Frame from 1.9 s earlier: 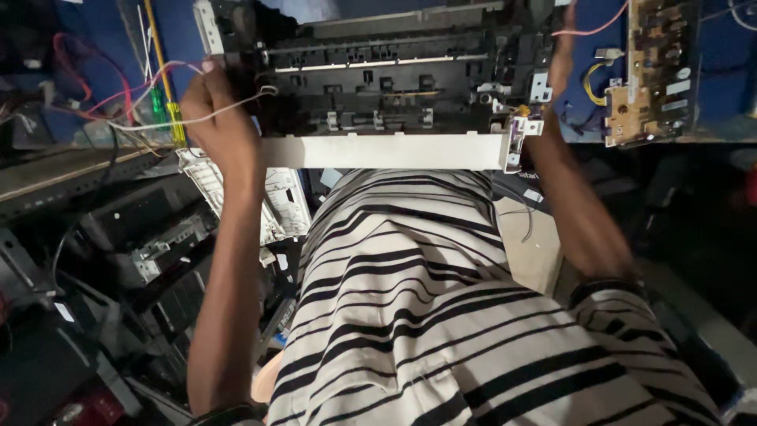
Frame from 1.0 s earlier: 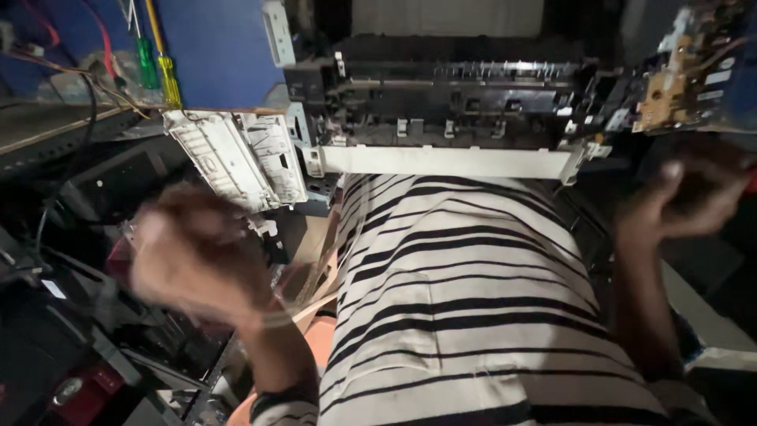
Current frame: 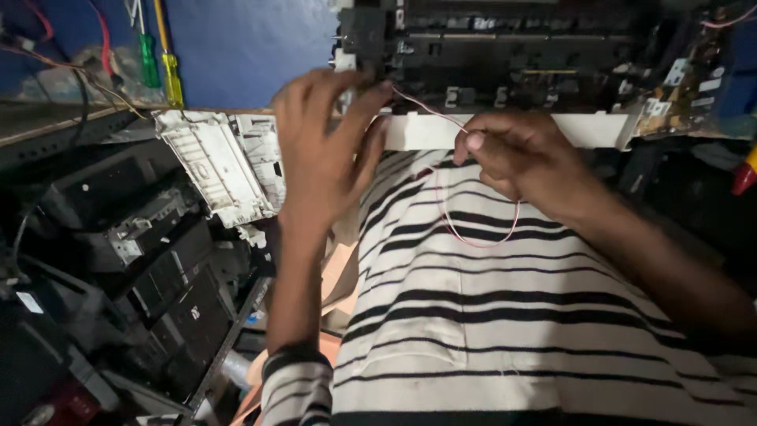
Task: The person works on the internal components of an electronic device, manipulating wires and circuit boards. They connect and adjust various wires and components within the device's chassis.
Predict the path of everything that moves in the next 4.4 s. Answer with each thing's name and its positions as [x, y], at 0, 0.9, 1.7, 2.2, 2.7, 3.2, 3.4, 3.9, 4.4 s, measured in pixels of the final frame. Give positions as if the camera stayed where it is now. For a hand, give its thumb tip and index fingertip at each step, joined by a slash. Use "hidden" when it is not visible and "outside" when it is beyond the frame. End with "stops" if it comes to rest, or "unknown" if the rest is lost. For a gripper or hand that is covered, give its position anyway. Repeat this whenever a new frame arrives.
thin pink and white wire: [473, 134] [493, 81] [457, 72] [412, 71] [426, 64] [428, 97] [430, 93] [425, 71] [445, 71]
left hand: [380, 119]/[378, 93] [383, 90]/[365, 82] [391, 89]/[387, 63] [395, 92]/[393, 70] [380, 87]/[379, 66] [340, 79]/[338, 68] [310, 80]/[308, 72] [413, 77]/[400, 66] [413, 72]/[385, 51]
right hand: [471, 140]/[461, 164] [498, 86]/[494, 95] [442, 96]/[465, 74] [428, 66]/[424, 67] [429, 66]/[441, 61] [435, 106]/[447, 107] [441, 97]/[449, 99] [428, 73]/[449, 80] [458, 79]/[473, 91]

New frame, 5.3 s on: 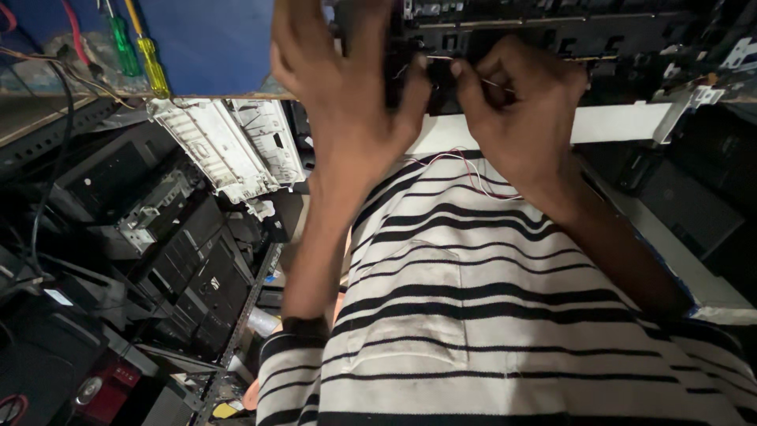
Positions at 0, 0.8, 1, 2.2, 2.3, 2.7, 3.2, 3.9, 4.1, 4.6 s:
printer chassis with circuit board: [503, 33] [505, 30] [500, 29] [497, 37] [499, 36] [498, 38] [517, 39] [521, 40] [523, 37] [517, 41]
thin pink and white wire: [452, 59] [454, 39] [458, 38] [480, 63] [486, 63] [506, 67] [528, 67] [540, 38] [539, 47] [545, 55]
left hand: [418, 66]/outside [438, 62]/[415, 35] [442, 59]/[417, 24] [431, 50]/[412, 36] [427, 54]/[412, 38] [420, 54]/[408, 34] [499, 68]/[514, 31] [516, 46]/outside [516, 43]/outside [515, 47]/[519, 7]
right hand: [459, 61]/[482, 87] [470, 43]/[479, 39] [466, 35]/[479, 30] [486, 68]/[501, 73] [496, 66]/[510, 79] [536, 75]/[551, 92] [535, 76]/[550, 91] [552, 48]/[567, 52] [546, 83]/[551, 81] [559, 74]/[565, 93]

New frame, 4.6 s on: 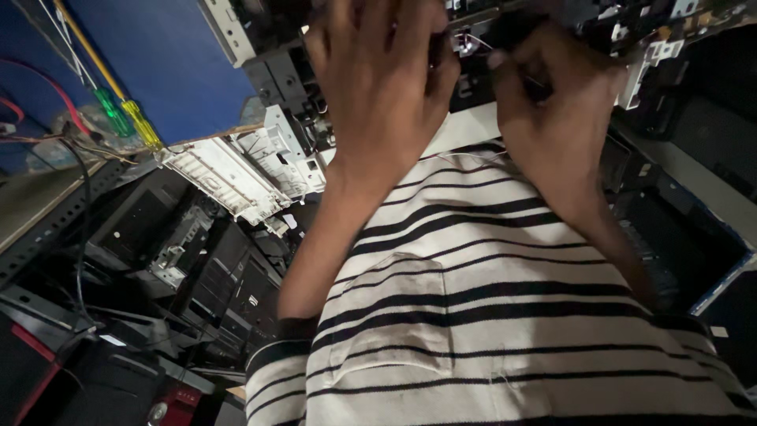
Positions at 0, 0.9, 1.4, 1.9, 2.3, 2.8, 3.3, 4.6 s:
printer chassis with circuit board: [455, 33] [465, 40] [481, 46] [479, 46] [480, 46] [481, 45] [492, 46] [482, 46]
thin pink and white wire: [483, 44] [510, 57] [517, 59] [527, 57] [525, 55] [537, 50] [561, 49] [590, 39]
left hand: [450, 42]/[437, 5] [455, 49]/[445, 40] [460, 57]/[467, 27] [474, 67]/[501, 38] [465, 67]/[491, 40] [514, 50]/outside [515, 47]/outside [514, 63]/outside
right hand: [506, 59]/[516, 76] [554, 59]/[563, 75] [557, 69]/[563, 79] [554, 63]/[565, 87] [562, 61]/[569, 84] [565, 58]/[571, 68] [597, 62]/[604, 80] [673, 35]/[673, 44]

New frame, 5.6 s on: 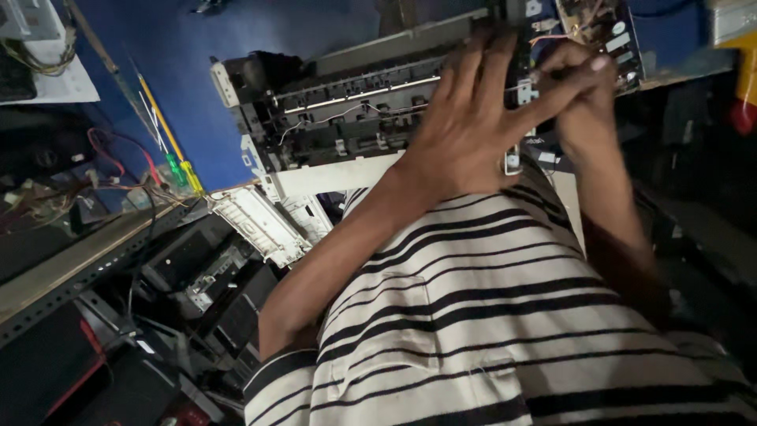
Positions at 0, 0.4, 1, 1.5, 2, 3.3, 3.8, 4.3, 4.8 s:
printer chassis with circuit board: [396, 101] [420, 111] [330, 160] [274, 195] [267, 199] [199, 242] [183, 260] stops
thin pink and white wire: [408, 111] [453, 137] [332, 183] [239, 281] [247, 296] [219, 306] [222, 300] [225, 316] [278, 281]
left hand: [520, 155]/[588, 75] [481, 217]/[470, 143] [359, 284]/[224, 249] [328, 286]/[180, 252] [321, 281]/[206, 242] [233, 260]/[196, 272] [209, 270]/[186, 280] [227, 283]/[203, 291] [229, 288]/[201, 291]
right hand: [545, 80]/[543, 85] [515, 104]/[528, 105] [393, 163]/[391, 150] [287, 332]/[271, 324] [278, 329]/[254, 325] [223, 317]/[205, 321] [244, 305]/[230, 303] [228, 321]/[211, 305] [358, 296]/[348, 279]

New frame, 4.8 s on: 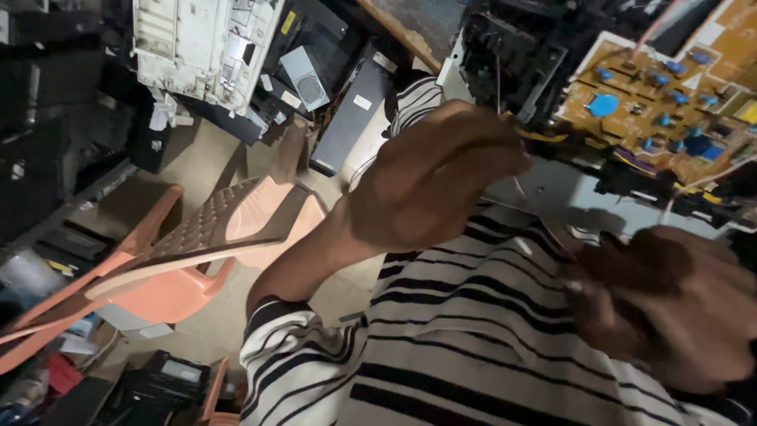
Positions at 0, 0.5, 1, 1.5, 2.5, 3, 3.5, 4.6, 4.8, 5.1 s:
printer chassis with circuit board: [615, 118] [643, 129] [629, 132] [617, 131] [624, 136] [629, 142] stops
thin pink and white wire: [532, 207] [577, 182] [580, 160] [570, 164] [549, 172] [552, 178] [560, 185] [576, 184] [580, 186] [582, 188]
left hand: [489, 165]/[512, 150] [513, 157]/[523, 137] [492, 150]/[502, 88] [495, 152]/[493, 87] [505, 169]/[503, 95] [487, 163]/[488, 97] [523, 197]/[541, 181] [537, 177]/[573, 157] [527, 174]/[570, 157] [538, 191]/[570, 168]
right hand: [580, 280]/[565, 253] [598, 253]/[603, 230] [615, 202]/[620, 195] [596, 186]/[622, 166] [575, 181]/[587, 188] [574, 203]/[586, 212] [588, 201]/[599, 204] [583, 202]/[592, 193] [606, 200]/[605, 190] [604, 202]/[626, 195]

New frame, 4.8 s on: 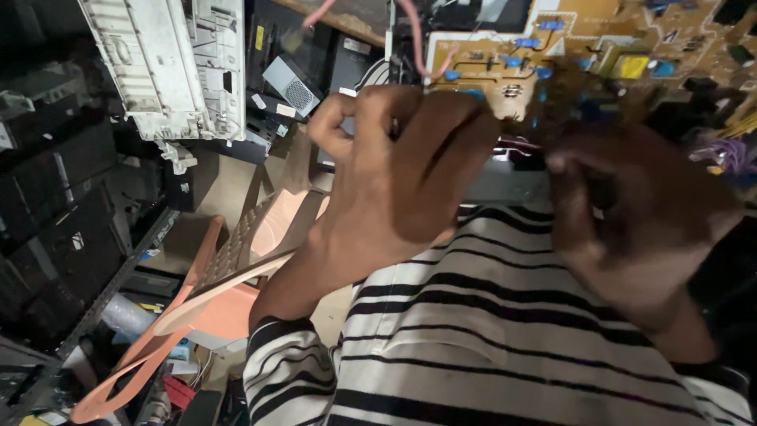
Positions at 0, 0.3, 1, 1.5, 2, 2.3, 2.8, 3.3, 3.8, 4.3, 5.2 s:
thin pink and white wire: [520, 144] [523, 146] [550, 165] [554, 156] [554, 160] [551, 167] [567, 177] [584, 157] [592, 170] [595, 171] [617, 166]
left hand: [458, 146]/[489, 117] [474, 162]/[492, 130] [494, 181]/[511, 172] [498, 187]/[525, 168] [504, 187]/[534, 164] [491, 175]/[529, 149] [518, 184]/[547, 166] [537, 189]/[562, 180] [540, 191]/[573, 169] [563, 179]/[595, 151] [547, 196]/[581, 182]
right hand: [560, 151]/[556, 140] [559, 153]/[584, 139] [579, 173]/[603, 173] [582, 166]/[610, 163] [599, 183]/[586, 159] [577, 201]/[572, 173] [585, 185]/[598, 185] [607, 165]/[631, 163] [607, 205]/[623, 170] [605, 185]/[625, 178] [633, 180]/[675, 174]

